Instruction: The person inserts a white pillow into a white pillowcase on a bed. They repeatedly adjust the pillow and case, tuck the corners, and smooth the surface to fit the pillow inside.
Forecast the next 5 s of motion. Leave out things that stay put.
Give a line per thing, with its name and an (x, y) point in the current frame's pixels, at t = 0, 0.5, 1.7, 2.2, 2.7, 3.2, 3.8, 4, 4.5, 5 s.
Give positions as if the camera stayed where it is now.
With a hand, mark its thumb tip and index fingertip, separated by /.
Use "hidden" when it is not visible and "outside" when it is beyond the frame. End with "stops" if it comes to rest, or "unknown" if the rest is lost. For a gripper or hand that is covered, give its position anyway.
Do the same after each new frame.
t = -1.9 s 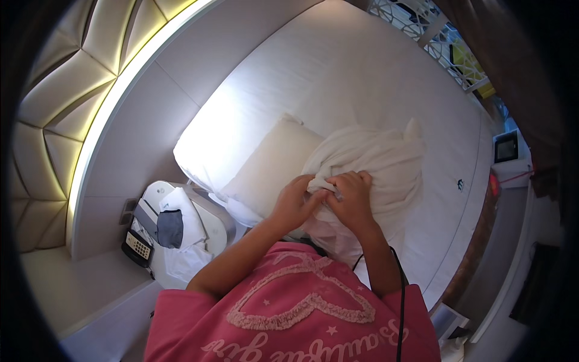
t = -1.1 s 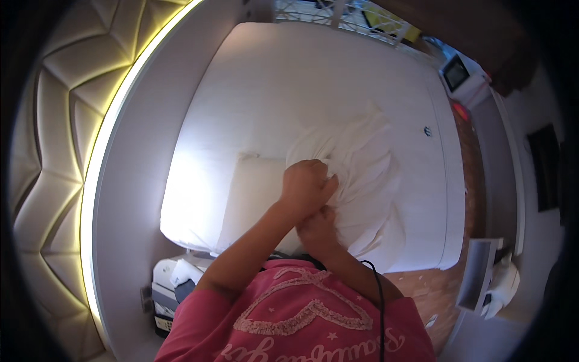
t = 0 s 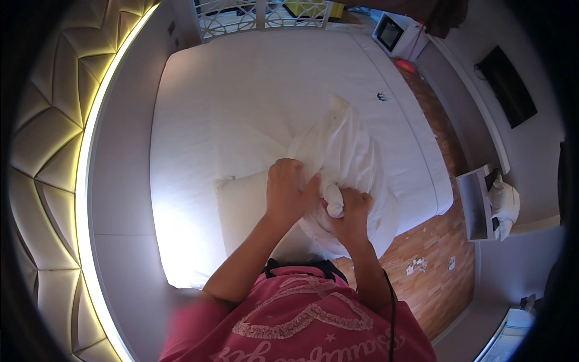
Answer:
white pillowcase: (344, 167) (341, 175) (350, 165) (363, 176) (353, 175) (325, 172) (301, 182) (303, 186) (283, 196) (296, 211)
white pillow: (356, 183) (352, 187) (360, 182) (370, 188) (366, 188) (350, 191) (338, 192) (336, 197) (320, 205) (349, 216)
left hand: (313, 175)/(302, 168) (299, 188)/(292, 192) (344, 226)/(342, 221) (325, 167)/(321, 172) (316, 183)/(308, 177) (294, 211)/(268, 196) (236, 189)/(240, 188) (238, 202)/(241, 200) (234, 224)/(215, 216) (283, 154)/(269, 157)
right hand: (326, 203)/(332, 194) (364, 197)/(373, 195) (378, 145)/(384, 146) (390, 204)/(396, 195) (347, 214)/(357, 202) (313, 226)/(312, 204) (325, 238)/(328, 235) (336, 253)/(341, 249) (320, 178)/(327, 173) (315, 214)/(321, 213)

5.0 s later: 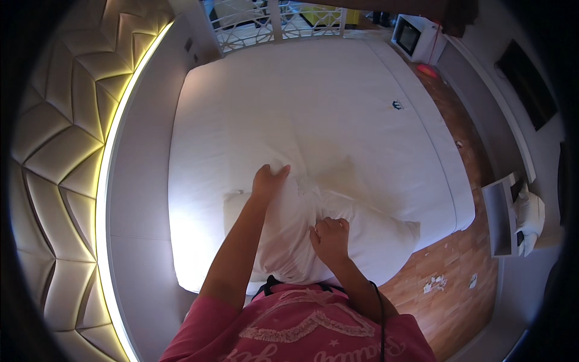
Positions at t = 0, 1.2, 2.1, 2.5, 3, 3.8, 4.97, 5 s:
white pillowcase: (294, 226) (299, 231) (281, 192) (270, 218) (273, 204) (285, 223) stops
white pillow: (348, 233) (332, 236) (330, 184) (315, 200) (321, 195) (327, 201) (327, 218) (326, 217)
left hand: (283, 169)/(271, 172) (258, 181)/(255, 185) (234, 229)/(226, 220) (266, 268)/(265, 259) (290, 231)/(274, 211) (270, 209)/(260, 206) (271, 232)/(263, 237) (270, 233)/(264, 236)
right hand: (312, 230)/(318, 229) (355, 211)/(358, 205) (348, 206)/(357, 212) (308, 229)/(313, 215) (313, 208)/(318, 209) (314, 218)/(320, 215) (302, 191)/(300, 185) (301, 190)/(300, 188)

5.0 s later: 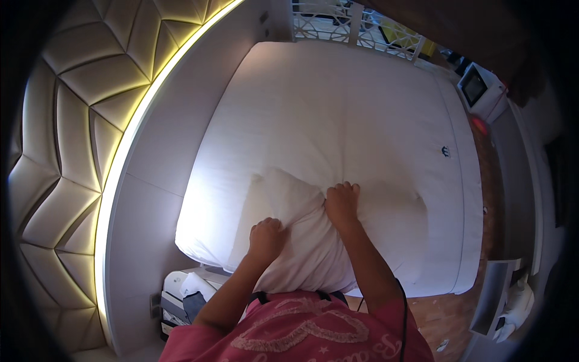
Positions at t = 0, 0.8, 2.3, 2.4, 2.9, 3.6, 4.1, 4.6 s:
white pillowcase: (303, 231) (311, 238) (305, 219) (307, 209) (301, 207) (302, 202) (306, 199) (304, 194)
white pillow: (344, 235) (349, 239) (340, 227) (343, 220) (341, 219) (334, 209) stops
left hand: (286, 231)/(278, 232) (298, 206)/(290, 209) (287, 209)/(284, 191) (292, 229)/(290, 208) (283, 248)/(282, 229) (293, 237)/(290, 236) (267, 234)/(258, 227) (265, 234)/(256, 233)
right hand: (330, 200)/(330, 197) (328, 202)/(335, 203) (339, 222)/(341, 218) (317, 241)/(319, 235) (314, 259)/(312, 249) (335, 228)/(333, 227) (368, 228)/(367, 225) (315, 256)/(311, 245)

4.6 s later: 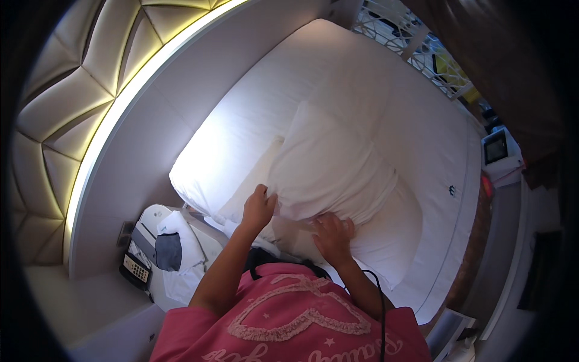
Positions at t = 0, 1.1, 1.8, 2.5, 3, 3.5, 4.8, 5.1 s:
white pillowcase: (327, 172) (343, 168) (345, 170) (358, 176) (315, 200) (312, 180) (306, 184) (314, 189)
white pillow: (351, 195) (369, 190) (367, 190) (381, 195) (342, 226) (341, 209) (333, 203) (337, 210)
left hand: (274, 196)/(265, 191) (295, 170)/(295, 153) (298, 175)/(302, 164) (303, 110)/(292, 94) (293, 140)/(285, 132) (307, 212)/(307, 196) (318, 236)/(316, 233) (300, 130)/(289, 116)
right hand: (314, 236)/(315, 223) (362, 221)/(365, 227) (362, 224)/(380, 213) (423, 230)/(435, 217) (369, 225)/(372, 215) (337, 232)/(327, 220) (340, 218)/(341, 208) (339, 221)/(341, 220)

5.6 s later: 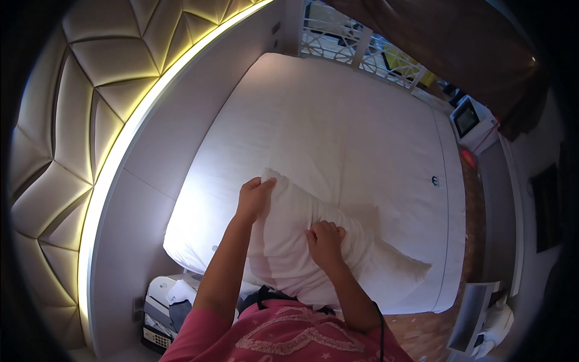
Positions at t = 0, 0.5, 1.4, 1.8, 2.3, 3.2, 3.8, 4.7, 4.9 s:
white pillowcase: (299, 237) (305, 248) (298, 252) (298, 240) (298, 223) (296, 227) (308, 212) (315, 217) (307, 209)
white pillow: (333, 252) (332, 258) (327, 261) (324, 254) (327, 239) (320, 234) (327, 224) (327, 226) (321, 222)
left hand: (273, 178)/(274, 186) (276, 191)/(276, 194) (252, 199)/(253, 198) (269, 196)/(255, 178) (267, 250)/(262, 248) (261, 254)/(247, 248) (262, 233)/(254, 237) (275, 245)/(269, 238) (256, 245)/(263, 236)
right hand: (306, 233)/(311, 233) (338, 253)/(341, 251) (340, 235)/(342, 236) (338, 232)/(341, 231) (314, 250)/(315, 246) (325, 240)/(327, 239) (295, 245)/(294, 236) (276, 212)/(276, 209) (274, 234)/(274, 231)

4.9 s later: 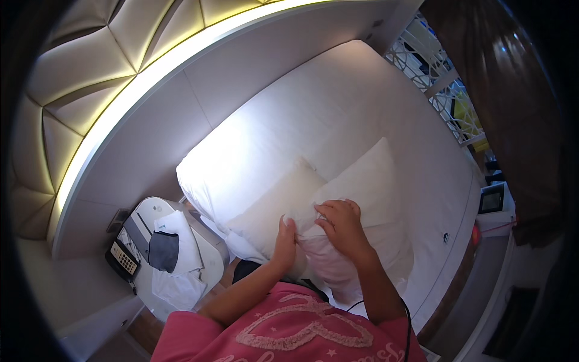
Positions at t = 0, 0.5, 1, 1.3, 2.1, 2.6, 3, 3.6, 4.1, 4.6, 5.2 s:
white pillowcase: (360, 208) (368, 216) (366, 206) (364, 207) (372, 220) (375, 213) (372, 215) (378, 223) (380, 226) (374, 219) (361, 226)
white pillow: (366, 226) (374, 234) (374, 224) (371, 225) (378, 239) (381, 233) (379, 238) (385, 243) (387, 246) (383, 242) (374, 247)
left hand: (291, 216)/(299, 210) (307, 219)/(310, 234) (305, 212)/(316, 223) (313, 222)/(315, 220) (324, 240)/(322, 240) (319, 232)/(313, 233) (322, 241)/(323, 231) (336, 208)/(330, 216) (346, 198)/(340, 200) (335, 184)/(330, 190) (315, 183)/(308, 190)
right hand: (320, 216)/(321, 213) (328, 198)/(330, 200) (327, 233)/(331, 217) (332, 231)/(331, 226) (347, 242)/(343, 239) (335, 247)/(344, 236) (334, 248)/(339, 235) (329, 264)/(348, 258) (348, 256)/(357, 255) (345, 264)/(350, 266) (346, 278)/(352, 282)

